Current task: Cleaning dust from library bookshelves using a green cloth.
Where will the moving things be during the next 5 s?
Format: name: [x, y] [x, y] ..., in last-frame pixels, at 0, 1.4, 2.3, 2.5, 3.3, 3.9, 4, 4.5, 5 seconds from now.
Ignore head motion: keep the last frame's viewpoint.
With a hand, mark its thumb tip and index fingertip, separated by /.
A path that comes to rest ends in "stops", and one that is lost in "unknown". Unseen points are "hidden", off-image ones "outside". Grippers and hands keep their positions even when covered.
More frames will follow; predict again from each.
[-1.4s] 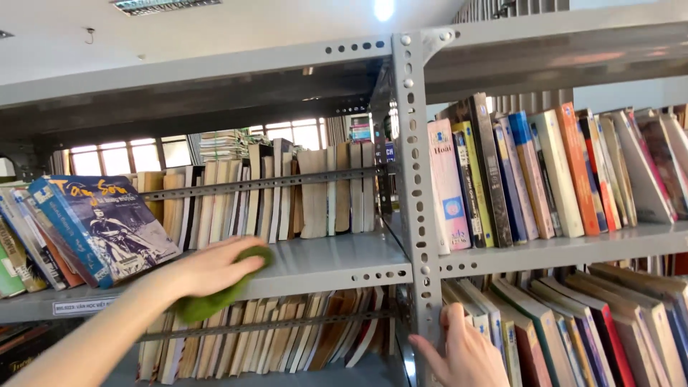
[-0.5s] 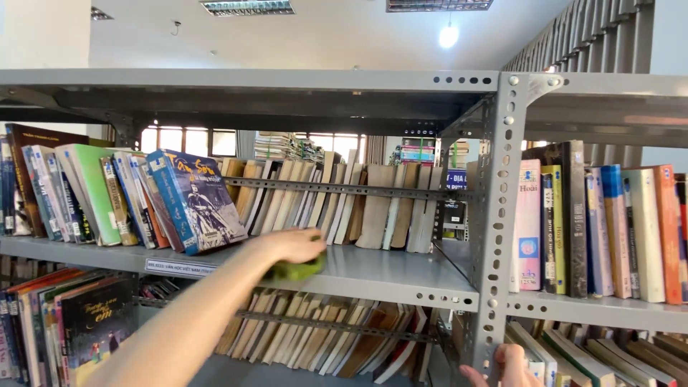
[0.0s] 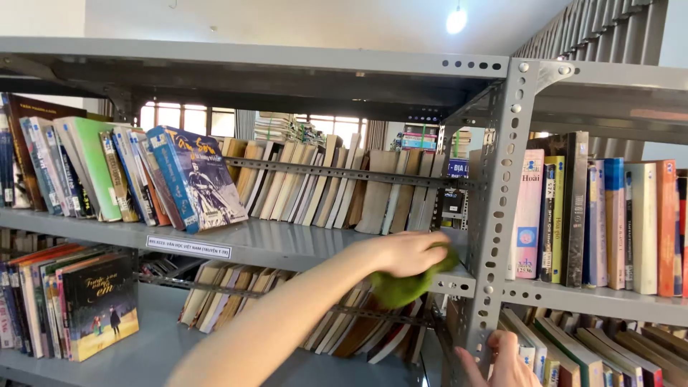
green cloth: [411, 277] [211, 237] [158, 371] [152, 353] outside [250, 353] [281, 367] [152, 357] [248, 354]
left hand: [441, 251]/[447, 243] [238, 235]/[233, 223] [175, 354]/[187, 331] [183, 336]/[187, 315] outside/[257, 373] [280, 355]/[280, 333] [301, 372]/[306, 351] [179, 321]/[149, 310] [258, 365]/[265, 343]
right hand: [459, 350]/[493, 344] [446, 260]/[456, 231] [399, 381]/[402, 349] outside outside outside outside outside outside

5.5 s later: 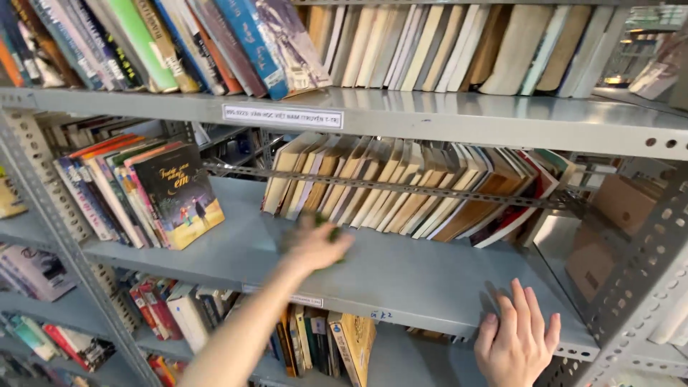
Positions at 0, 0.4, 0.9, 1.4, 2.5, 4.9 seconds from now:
green cloth: [317, 236] [348, 275] [431, 290] [405, 253] [454, 264] [166, 275]
left hand: [351, 238]/[337, 227] [358, 292]/[362, 266] [444, 302]/[442, 286] [438, 274]/[422, 257] [489, 282]/[470, 257] [196, 289]/[181, 271]
right hand: [494, 314]/[499, 297] [506, 334]/[523, 319] [565, 345]/[586, 328] [562, 346]/[577, 329] [565, 353]/[599, 335] [553, 353]/[560, 338]

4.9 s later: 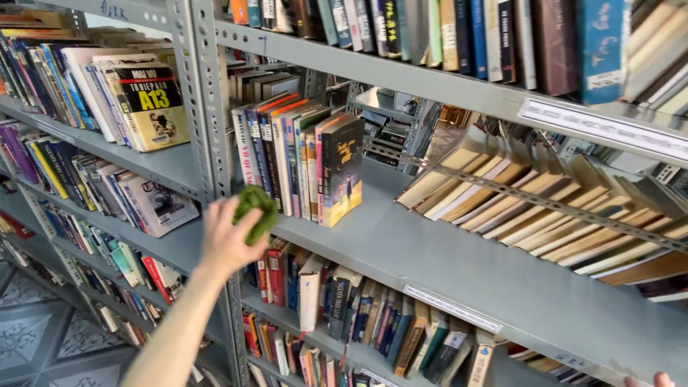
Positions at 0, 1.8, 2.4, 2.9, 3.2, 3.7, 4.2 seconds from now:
green cloth: [254, 213] [210, 177] [269, 174] [265, 181] [303, 190] [288, 176] [251, 205]
left hand: [275, 232]/[267, 213] [232, 200]/[214, 175] [286, 184]/[286, 169] [274, 185]/[281, 172] [304, 197]/[311, 192] [299, 188]/[308, 181] [249, 214]/[265, 201]
right hand: [609, 376]/[623, 363] [412, 330]/[425, 311] [286, 239]/[286, 216] [294, 242]/[293, 219] [301, 245]/[302, 220] [298, 239]/[300, 215] [305, 240]/[309, 217]

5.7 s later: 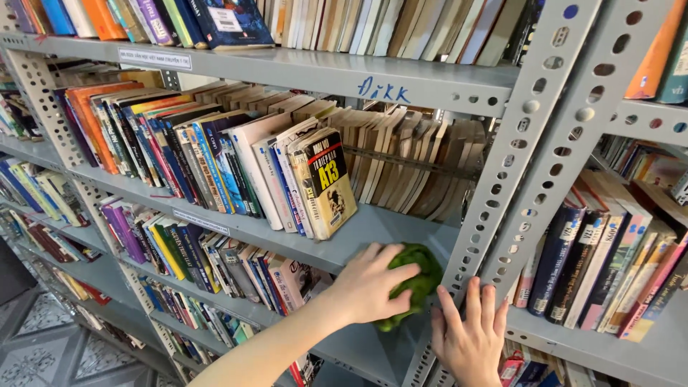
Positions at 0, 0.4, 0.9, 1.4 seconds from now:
green cloth: [410, 279] [409, 286] [314, 258] [298, 248]
left hand: [406, 295]/[415, 269] [404, 304]/[410, 287] [325, 274]/[319, 260] [306, 255]/[294, 254]
right hand: [437, 312]/[443, 286] [448, 317]/[456, 291] [471, 322]/[484, 301] [416, 307]/[417, 294]

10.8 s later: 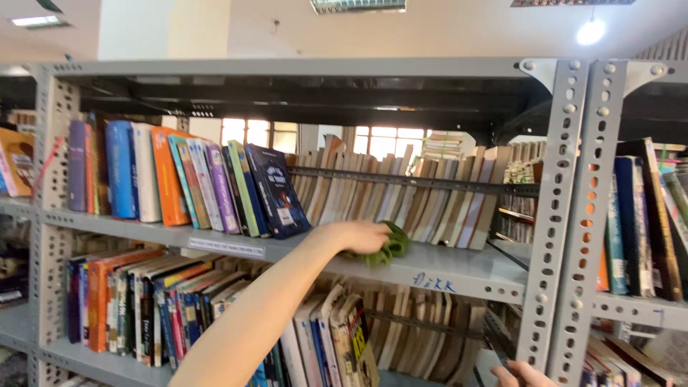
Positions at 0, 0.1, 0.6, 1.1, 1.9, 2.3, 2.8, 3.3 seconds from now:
green cloth: [384, 244] [385, 241] [409, 238] [412, 253] [463, 249] [471, 271] [477, 248] [485, 249]
left hand: [381, 240]/[392, 238] [384, 243]/[390, 237] [404, 236]/[409, 239] [414, 243]/[417, 249] [463, 244]/[464, 243] [478, 250]/[489, 250] [487, 247]/[480, 242] [488, 247]/[495, 238]
right hand: [500, 368]/[504, 372] [489, 367]/[494, 367] [489, 353]/[479, 359] [482, 363]/[468, 362] [475, 353]/[465, 361] [473, 346]/[467, 353] [476, 351]/[468, 359] [478, 343]/[493, 344]

